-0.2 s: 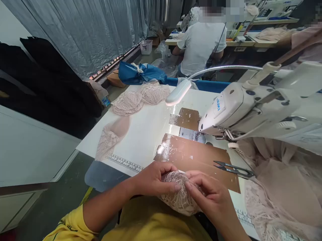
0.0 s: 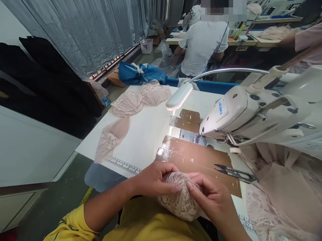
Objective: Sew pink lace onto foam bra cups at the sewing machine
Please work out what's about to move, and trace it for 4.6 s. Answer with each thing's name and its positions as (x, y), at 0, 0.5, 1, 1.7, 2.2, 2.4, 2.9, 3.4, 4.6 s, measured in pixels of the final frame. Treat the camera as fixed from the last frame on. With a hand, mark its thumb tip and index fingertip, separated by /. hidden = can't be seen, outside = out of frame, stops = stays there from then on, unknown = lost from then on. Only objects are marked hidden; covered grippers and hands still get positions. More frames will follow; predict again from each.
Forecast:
pink lace-covered foam bra cup: (180, 196) (181, 195) (186, 199) (171, 156) (178, 145) (179, 149) (179, 145) (178, 140) (130, 140)
left hand: (181, 189)/(179, 181) (186, 181)/(181, 180) (195, 192)/(188, 184) (169, 140)/(163, 144) (196, 160)/(196, 162) (198, 157)/(192, 161) (190, 148)/(196, 144) (190, 146)/(198, 141) (111, 129)/(110, 126)
right hand: (188, 182)/(188, 191) (196, 175)/(192, 179) (194, 178)/(197, 188) (221, 169)/(216, 169) (210, 158)/(198, 155) (207, 160)/(196, 159) (207, 156)/(195, 147) (206, 154)/(194, 145) unknown

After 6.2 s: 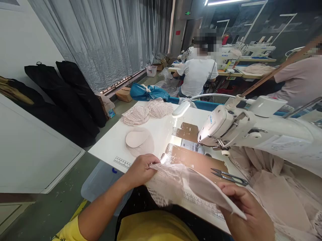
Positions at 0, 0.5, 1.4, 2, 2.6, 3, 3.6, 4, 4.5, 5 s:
pink lace-covered foam bra cup: (189, 186) (183, 204) (182, 197) (179, 206) (181, 202) (184, 202) (179, 175) (174, 145) (179, 152) (180, 147)
left hand: (161, 168)/(165, 170) (176, 200)/(182, 173) (181, 197)/(191, 185) (183, 203)/(181, 192) (186, 187)/(185, 187) (190, 186)/(189, 187) (176, 148)/(170, 155) (187, 153)/(188, 156) (200, 158)/(195, 162) (195, 152)/(196, 152)
right hand: (213, 191)/(218, 191) (189, 198)/(190, 193) (195, 187)/(197, 192) (187, 193)/(187, 200) (189, 184)/(191, 192) (192, 179)/(193, 187) (207, 166)/(200, 167) (213, 162)/(206, 160) (208, 167)/(195, 158) (208, 164)/(196, 153)

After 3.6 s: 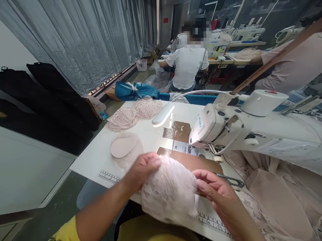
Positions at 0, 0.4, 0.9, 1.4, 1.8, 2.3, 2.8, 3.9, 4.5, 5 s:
pink lace-covered foam bra cup: (169, 189) (165, 149) (171, 156) (172, 149) (172, 146) (171, 156) (177, 180) (167, 158) stops
left hand: (161, 160)/(157, 168) (178, 157)/(179, 161) (191, 164)/(186, 168) (187, 156)/(188, 154) (184, 152)/(188, 148) (170, 164)/(180, 169) (187, 173)/(192, 167) (181, 169)/(183, 166) (178, 165)/(178, 166) (177, 170)/(185, 171)
right hand: (197, 178)/(191, 177) (205, 168)/(198, 165) (201, 171)/(188, 161) (201, 167)/(188, 155) (201, 168)/(188, 157) (200, 166)/(190, 159) (200, 167)/(190, 160) (202, 168)/(193, 163) (197, 177)/(186, 176) (203, 186)/(188, 178)

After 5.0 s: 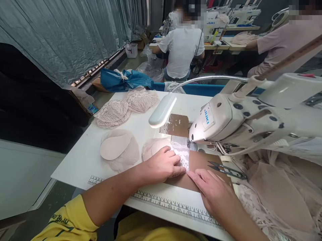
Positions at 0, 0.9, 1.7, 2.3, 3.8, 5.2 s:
pink lace-covered foam bra cup: (165, 157) (165, 155) (166, 155) (166, 146) (169, 157) (170, 152)
left hand: (177, 169)/(185, 170) (179, 169)/(186, 168) (182, 165)/(188, 158) (181, 156)/(189, 154) (177, 150)/(174, 150) (182, 161)/(188, 155)
right hand: (204, 184)/(188, 175) (204, 180)/(187, 170) (205, 179)/(189, 169) (203, 167)/(188, 157) (202, 159)/(191, 152) (199, 162)/(191, 158)

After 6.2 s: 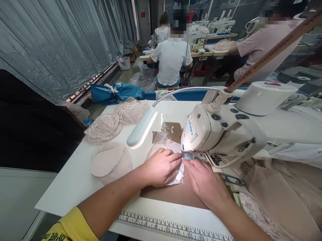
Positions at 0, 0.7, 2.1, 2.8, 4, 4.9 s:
pink lace-covered foam bra cup: (165, 162) (165, 154) (163, 154) (163, 155) (163, 155) (163, 149)

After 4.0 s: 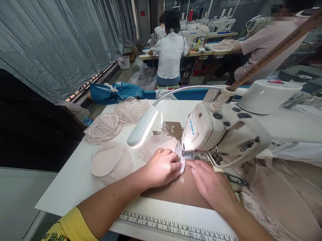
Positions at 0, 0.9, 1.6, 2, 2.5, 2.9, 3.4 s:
pink lace-covered foam bra cup: (111, 163) (111, 163) (111, 163) (111, 163) (103, 174) (168, 206) (172, 189)
pink lace-covered foam bra cup: (163, 154) (164, 149) (160, 140) (152, 138) stops
left hand: (182, 171)/(181, 166) (181, 165)/(182, 159) (174, 152)/(175, 143) (167, 147)/(166, 136) (99, 165)/(98, 165) (166, 186)/(172, 171) (169, 155)/(173, 155)
right hand: (198, 169)/(187, 162) (195, 171)/(183, 163) (192, 170)/(184, 162) (191, 172)/(183, 164) (190, 173)/(184, 166) (195, 178)/(190, 178) (189, 177)/(183, 170)

